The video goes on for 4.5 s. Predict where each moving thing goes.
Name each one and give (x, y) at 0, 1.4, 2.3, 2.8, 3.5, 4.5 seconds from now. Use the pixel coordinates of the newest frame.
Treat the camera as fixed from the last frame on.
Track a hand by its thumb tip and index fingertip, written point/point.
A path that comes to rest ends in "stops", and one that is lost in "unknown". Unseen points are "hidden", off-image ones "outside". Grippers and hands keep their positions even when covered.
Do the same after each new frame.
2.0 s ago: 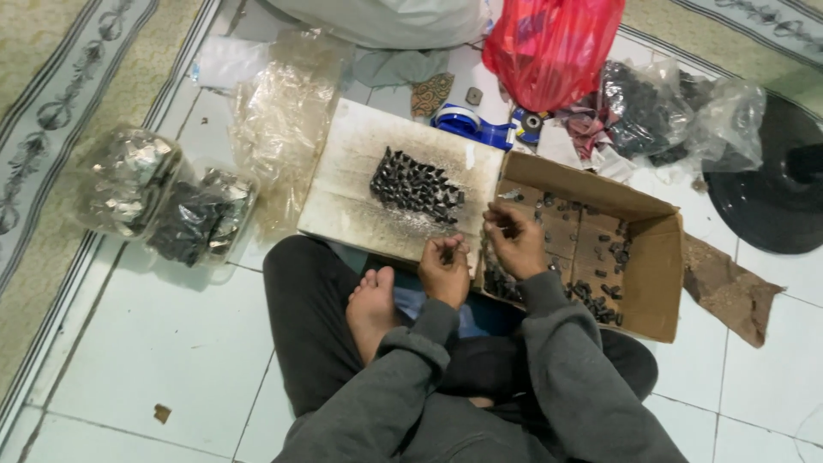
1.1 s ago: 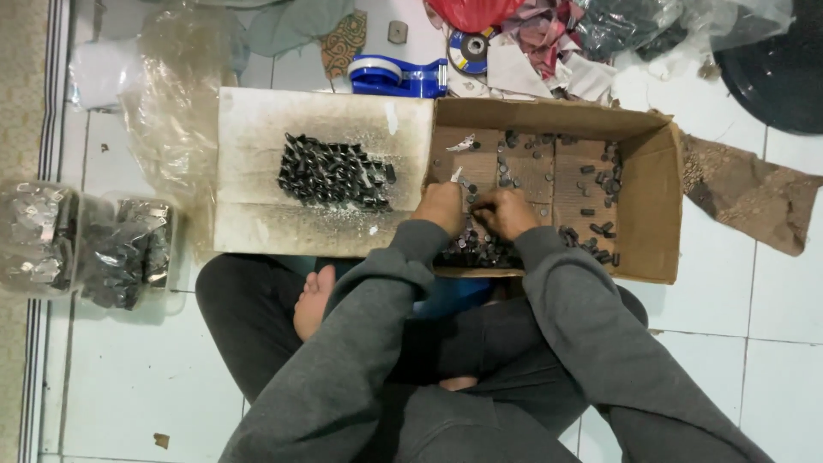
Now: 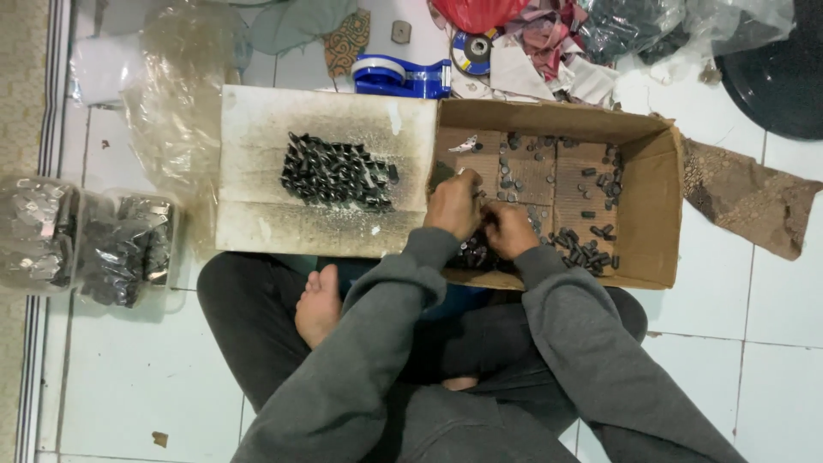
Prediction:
small black cylindrical part: hidden (441, 248) (442, 245) (423, 221) (417, 214) hidden
left hand: (474, 201)/(476, 186) (434, 250)/(426, 240) (437, 252)/(432, 239) (426, 235)/(422, 237) (416, 242)/(420, 241) (472, 222)/(486, 218)
right hand: (491, 226)/(484, 216) (450, 256)/(454, 249) (444, 256)/(448, 244) (433, 225)/(431, 213) (433, 220)/(428, 195) (481, 227)/(476, 218)

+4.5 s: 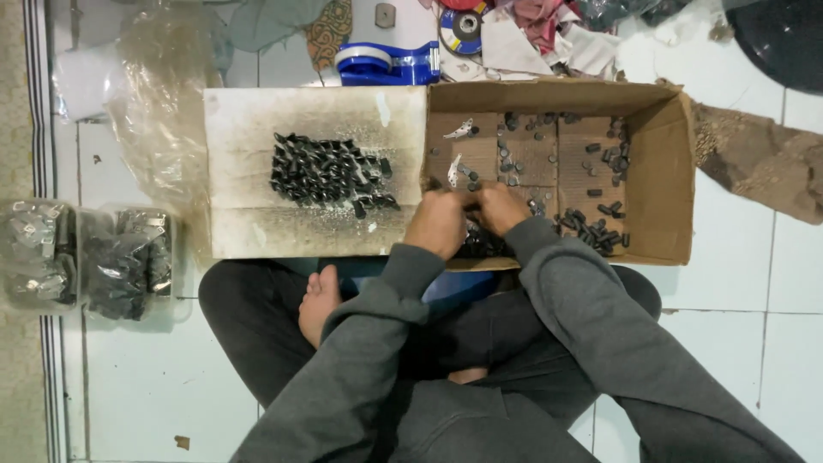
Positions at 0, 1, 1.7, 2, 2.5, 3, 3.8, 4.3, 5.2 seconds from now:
small black cylindrical part: hidden (494, 190) (476, 203) (447, 223) (438, 227) (441, 233) (442, 224) (438, 225) (417, 202)
left hand: (462, 208)/(477, 203) (468, 214)/(463, 219) (438, 216)/(436, 207) (428, 225)/(425, 213) (429, 235)/(421, 224) (437, 242)/(428, 227) (436, 233)/(430, 223) (435, 233)/(428, 225) (425, 236)/(423, 233)
right hand: (475, 211)/(470, 202) (495, 196)/(496, 188) (481, 219)/(486, 209) (453, 229)/(460, 216) (448, 234)/(447, 226) (459, 239)/(449, 235) (449, 233)/(452, 221) (445, 232)/(446, 224) (438, 207)/(430, 195)

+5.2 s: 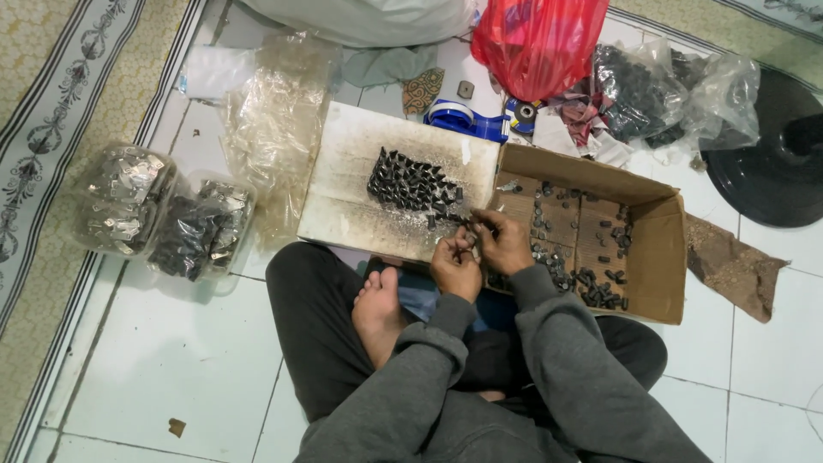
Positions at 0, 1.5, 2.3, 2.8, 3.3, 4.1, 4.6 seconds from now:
small black cylindrical part: hidden hidden hidden hidden (535, 240) (526, 258) (511, 256)
left hand: (464, 251)/(464, 246) (508, 260)/(504, 271) (505, 243)/(500, 254) (528, 247)/(512, 256) (540, 254)/(522, 241) (513, 266)/(513, 257) (505, 264)/(504, 253)
right hand: (479, 227)/(475, 215) (527, 254)/(522, 251) (525, 259)/(522, 257) (510, 266)/(509, 259) (535, 242)/(539, 237) (537, 269)/(537, 264) (516, 271)/(515, 259)

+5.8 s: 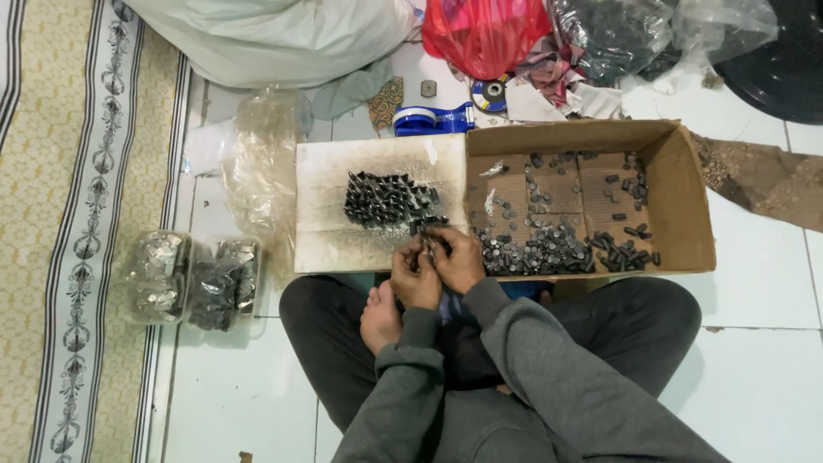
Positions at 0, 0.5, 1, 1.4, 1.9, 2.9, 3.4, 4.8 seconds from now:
left hand: (422, 252)/(419, 249) (480, 247)/(484, 235) (508, 244)/(509, 251) (526, 241)/(518, 236) (510, 211)/(505, 211) (499, 213)/(496, 211) (498, 212)/(496, 211) (468, 233)/(469, 227)
right hand: (436, 242)/(429, 229) (512, 222)/(510, 215) (529, 238)/(526, 233) (536, 217)/(532, 213) (524, 239)/(523, 236) (522, 252)/(525, 245) (522, 244)/(523, 238) (527, 218)/(525, 211)

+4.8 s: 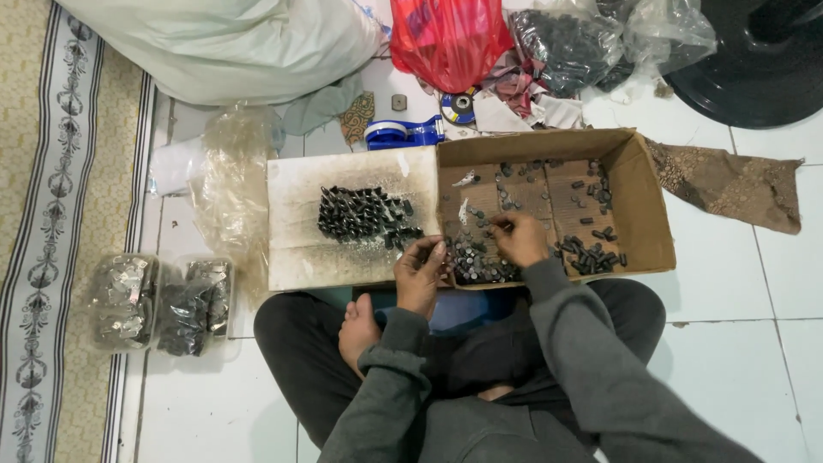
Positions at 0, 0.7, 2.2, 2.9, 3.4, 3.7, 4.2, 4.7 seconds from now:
small black cylindrical part: (490, 223) (469, 233) (431, 250) (417, 241) hidden hidden hidden hidden
left hand: (441, 246)/(442, 241) (442, 249)/(441, 242) (426, 256)/(421, 253) (417, 255)/(409, 247) (507, 243)/(508, 235) (511, 259)/(509, 251) (518, 241)/(520, 236) (521, 233)/(515, 225)
right hand: (498, 228)/(496, 222) (473, 238)/(473, 234) (438, 255)/(437, 250) (431, 248)/(421, 237) (571, 210)/(570, 207) (559, 218)/(556, 213) (550, 218)/(550, 215) (546, 220)/(549, 217)

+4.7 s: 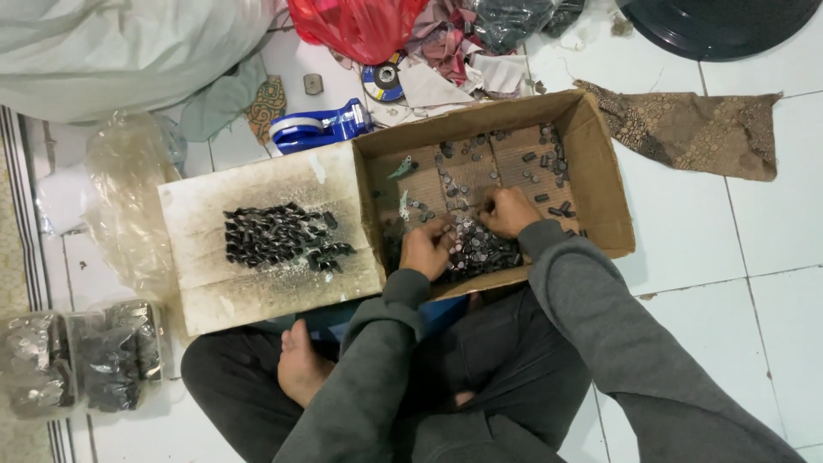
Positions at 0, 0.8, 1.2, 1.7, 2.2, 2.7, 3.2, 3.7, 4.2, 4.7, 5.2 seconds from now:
small black cylindrical part: (484, 210) (406, 264) (386, 273) (356, 280) (331, 277) (326, 273) hidden hidden hidden hidden hidden
small black cylindrical part: hidden hidden hidden hidden hidden hidden hidden hidden hidden (490, 205) (399, 276)
left hand: (453, 234)/(449, 224) (395, 267)/(391, 262) (382, 276)/(377, 271) (351, 282)/(349, 273) (335, 289)/(329, 283) (333, 292)/(328, 286) (369, 292)/(371, 285) (430, 273)/(436, 255) (436, 267)/(441, 265) (433, 253)/(428, 243) (391, 288)/(386, 280)
right hand: (483, 212)/(488, 207) (410, 269)/(414, 261) (386, 286)/(388, 283) (358, 292)/(359, 278) (338, 282)/(336, 275) (340, 284)/(327, 273) (403, 259)/(400, 250) (508, 219)/(507, 217) (497, 229)/(502, 220) (491, 206)/(496, 200) (401, 279)/(407, 269)

